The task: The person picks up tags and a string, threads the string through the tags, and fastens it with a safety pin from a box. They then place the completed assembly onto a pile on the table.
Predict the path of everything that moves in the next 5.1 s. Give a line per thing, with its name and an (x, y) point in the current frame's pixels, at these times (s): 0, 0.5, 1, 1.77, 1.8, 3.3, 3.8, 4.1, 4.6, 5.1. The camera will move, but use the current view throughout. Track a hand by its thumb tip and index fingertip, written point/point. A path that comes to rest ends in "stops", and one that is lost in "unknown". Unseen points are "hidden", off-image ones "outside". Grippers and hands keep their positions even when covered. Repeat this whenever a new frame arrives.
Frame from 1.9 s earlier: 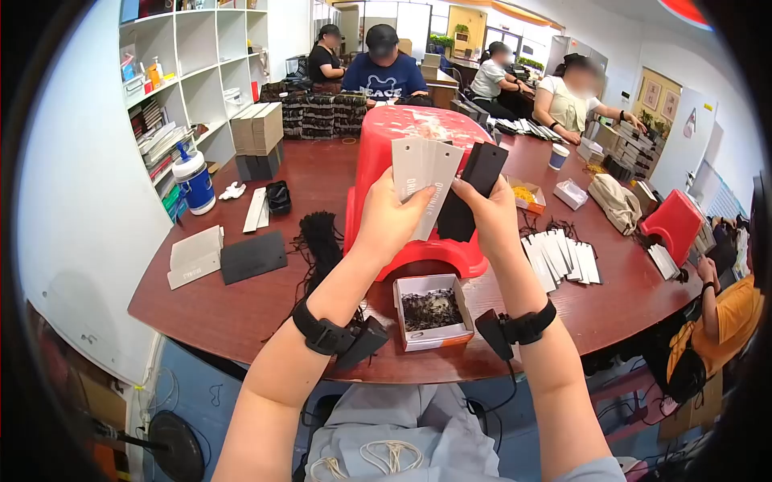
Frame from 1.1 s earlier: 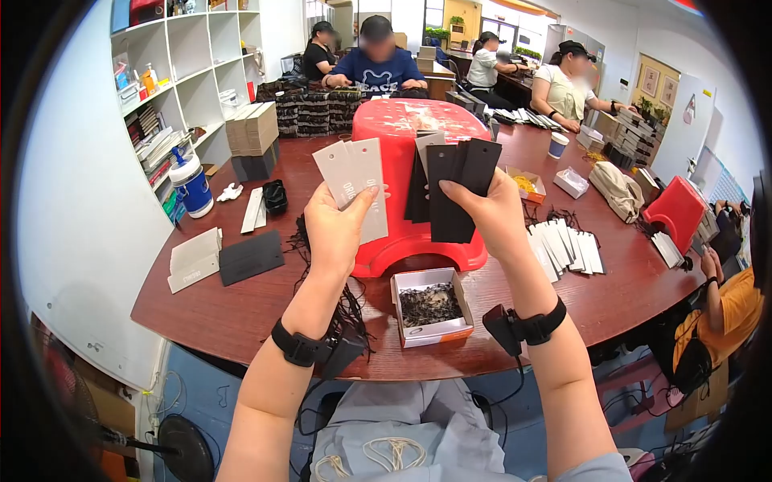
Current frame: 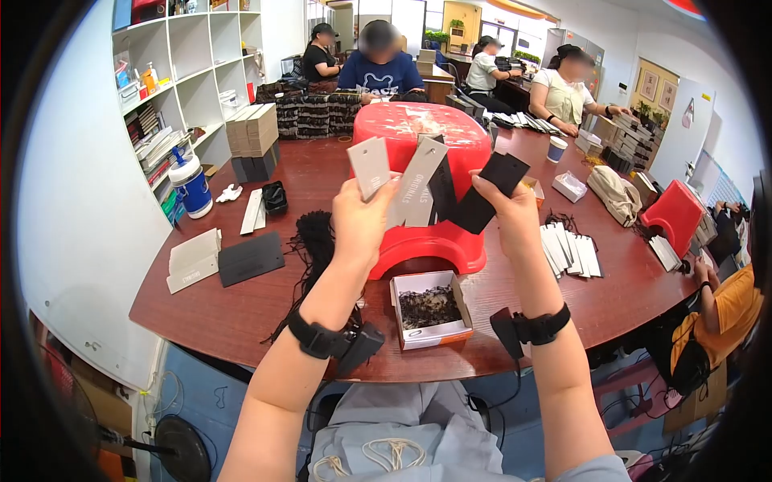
bunch of beige tags: (374, 172) (368, 189) (408, 183) (355, 191) (359, 191) hidden hidden hidden hidden hidden
bunch of black tags: (490, 192) (452, 191) (459, 185) (457, 194) (454, 193) (448, 186) stops
pair of beige tags: hidden hidden hidden hidden hidden hidden hidden (197, 252) (204, 249) (241, 203)
left hand: (398, 184)/(393, 175) (377, 191)/(373, 182) (417, 183)/(414, 177) (364, 187)/(367, 183) (364, 187)/(366, 181) (351, 206)/(341, 198) (199, 276)/(201, 270) (199, 262)/(199, 263) (186, 258)/(185, 260) (221, 193)/(234, 192)
right hand: (479, 180)/(477, 173) (445, 175)/(446, 165) (449, 165)/(450, 158) (451, 177)/(451, 165) (447, 177)/(447, 166) (438, 168)/(438, 159) (445, 161)/(446, 155) stops

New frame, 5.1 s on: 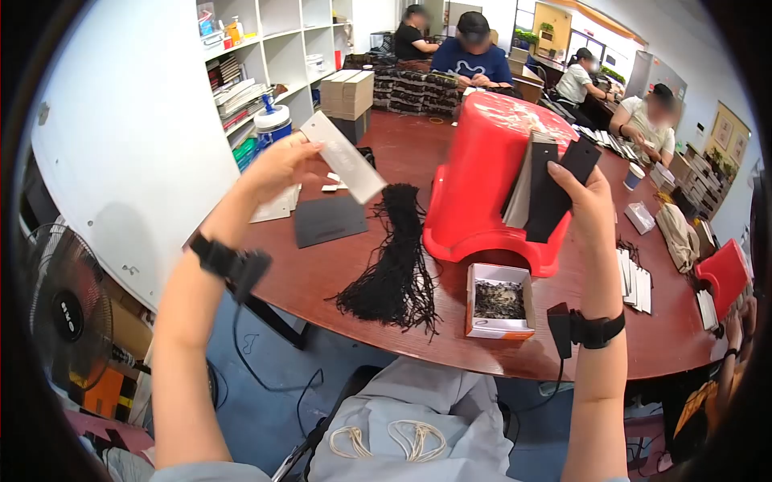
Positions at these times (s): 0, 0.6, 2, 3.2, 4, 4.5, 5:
pair of beige tags: (343, 158) (502, 197) (511, 188) stops
beige printed tag: hidden hidden hidden hidden hidden (266, 198) (411, 188)
left hand: (324, 143)/(336, 145) (524, 180)/(514, 165) (524, 174)/(514, 161) (473, 171)/(459, 171) (258, 227)/(255, 228) (246, 199)/(246, 200) (402, 191)/(409, 191)
right hand: (554, 166)/(556, 154) (556, 165)/(556, 159) (554, 165)/(555, 158) (544, 165)/(554, 184) (544, 169)/(556, 194) stops

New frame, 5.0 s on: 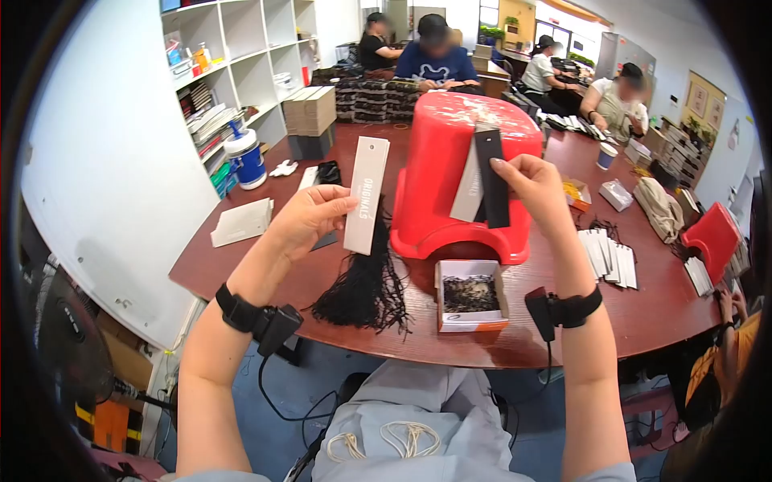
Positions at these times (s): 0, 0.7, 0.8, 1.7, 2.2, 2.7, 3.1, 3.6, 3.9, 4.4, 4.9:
bunch of black tags: (493, 180) (485, 158) (485, 158) (485, 158) (485, 158) hidden hidden hidden hidden hidden hidden
beige printed tag: (365, 195) (441, 221) (438, 225) (479, 174) stops
beige printed tag: hidden hidden (424, 242) (226, 235) (230, 237) stops
black string: hidden hidden hidden hidden hidden hidden hidden hidden (453, 338) (468, 297) (476, 300)
left hand: (353, 199)/(361, 198) (431, 232)/(431, 229) (421, 234)/(425, 234) (220, 231)/(219, 238) (250, 208)/(240, 200) (388, 289)/(397, 284) (403, 315)/(413, 310) (440, 351)/(441, 348) (463, 321)/(467, 317) (463, 299)/(463, 294) (469, 304)/(466, 302)
right hand: (496, 162)/(504, 180) (461, 197)/(472, 211) (456, 202)/(471, 216) (492, 154)/(503, 172) (495, 157)/(508, 180) (489, 297)/(491, 290) (487, 306)/(490, 301) (487, 301)/(489, 296) (486, 301)/(483, 289) (492, 299)/(490, 286) (488, 300)/(494, 287)

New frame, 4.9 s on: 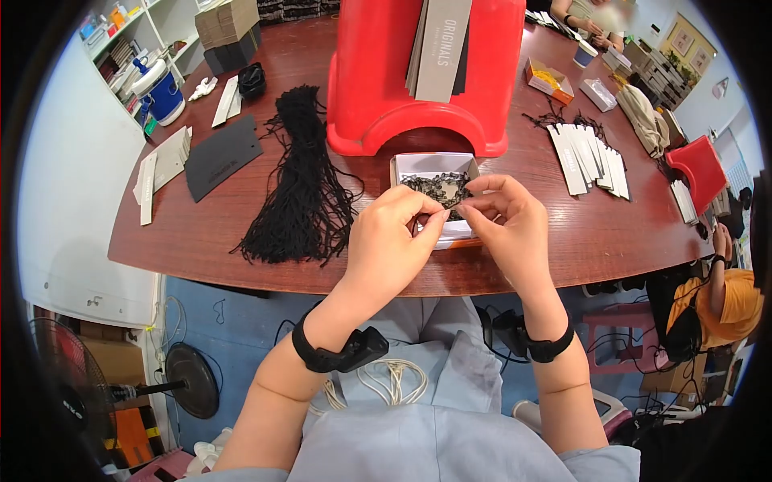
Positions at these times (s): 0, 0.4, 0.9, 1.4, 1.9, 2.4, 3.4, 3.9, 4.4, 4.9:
black string: (450, 210) (454, 214) (454, 240) (453, 268) (419, 301) (476, 294) (485, 283) (464, 297) (469, 289) (463, 267)
small black safety pin: (458, 205) (457, 212) (451, 252) (443, 294) (408, 235) hidden hidden hidden hidden hidden
left hand: (441, 216)/(436, 213) (441, 218)/(436, 215) (490, 314)/(494, 307) (432, 298)/(447, 296) (401, 245)/(417, 241) (459, 311)/(468, 306) (468, 303)/(471, 293) (456, 302)/(469, 273) (461, 294)/(471, 288) (444, 281)/(451, 266)
right hand: (467, 208)/(473, 190) (465, 215)/(472, 191) (505, 252)/(476, 232) (478, 303)/(475, 297) (430, 366)/(423, 362) (480, 309)/(475, 270) (524, 270)/(521, 261) (478, 289)/(467, 279) (483, 273)/(461, 273) (470, 284)/(483, 262)

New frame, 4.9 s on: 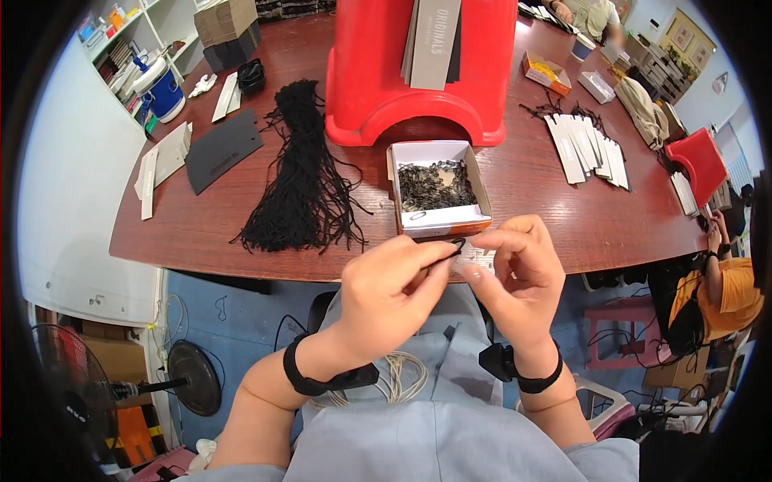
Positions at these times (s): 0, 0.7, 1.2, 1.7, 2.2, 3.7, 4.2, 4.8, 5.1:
black string: (458, 248) (478, 268) (472, 263) (471, 273) (463, 262) (486, 279) (515, 192) (536, 88) (499, 57)
left hand: (440, 263)/(446, 248) (452, 268)/(465, 260) (453, 263)/(456, 242) (451, 288)/(459, 263) (452, 283)/(464, 256) (437, 339)/(434, 330) (476, 273)/(500, 257) (403, 58)/(405, 47) (422, 59)/(423, 50)
right hand: (466, 266)/(479, 243) (493, 243)/(478, 228) (476, 263)/(462, 254) (483, 267)/(484, 269) (485, 250)/(492, 244) (530, 231)/(538, 232) (515, 298)/(488, 166) (545, 90)/(524, 116) (487, 50)/(484, 56)

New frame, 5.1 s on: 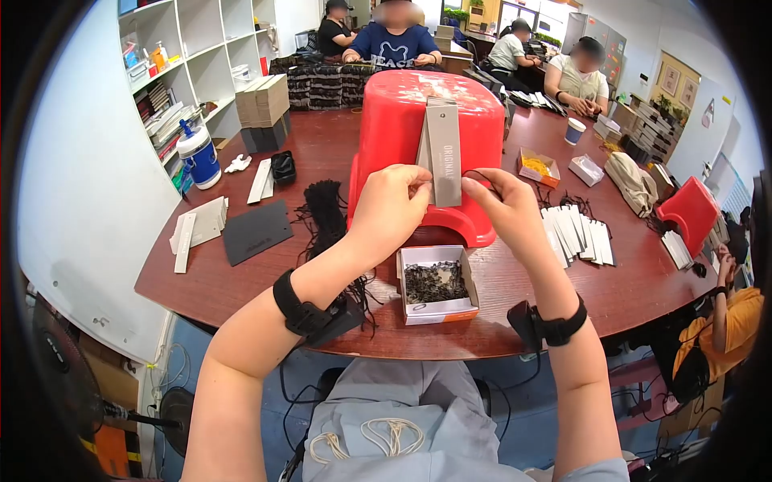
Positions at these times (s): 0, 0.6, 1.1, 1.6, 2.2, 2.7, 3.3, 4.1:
black string: (482, 181) (487, 163) (456, 122) (454, 110) (448, 125) (441, 115) (444, 117) (437, 155)
left hand: (424, 185)/(426, 177) (446, 159)/(439, 172) (437, 151)/(429, 178) (433, 146)/(423, 176) (429, 123)/(418, 165) (428, 126)/(422, 161) (431, 115)/(416, 160) (432, 115)/(423, 147)
right hand: (472, 177)/(472, 179) (489, 151)/(483, 156) (455, 118)/(455, 132) (466, 97)/(454, 116) (454, 113)/(454, 130) (452, 102)/(445, 121) (451, 106)/(448, 122) (451, 142)/(445, 167)

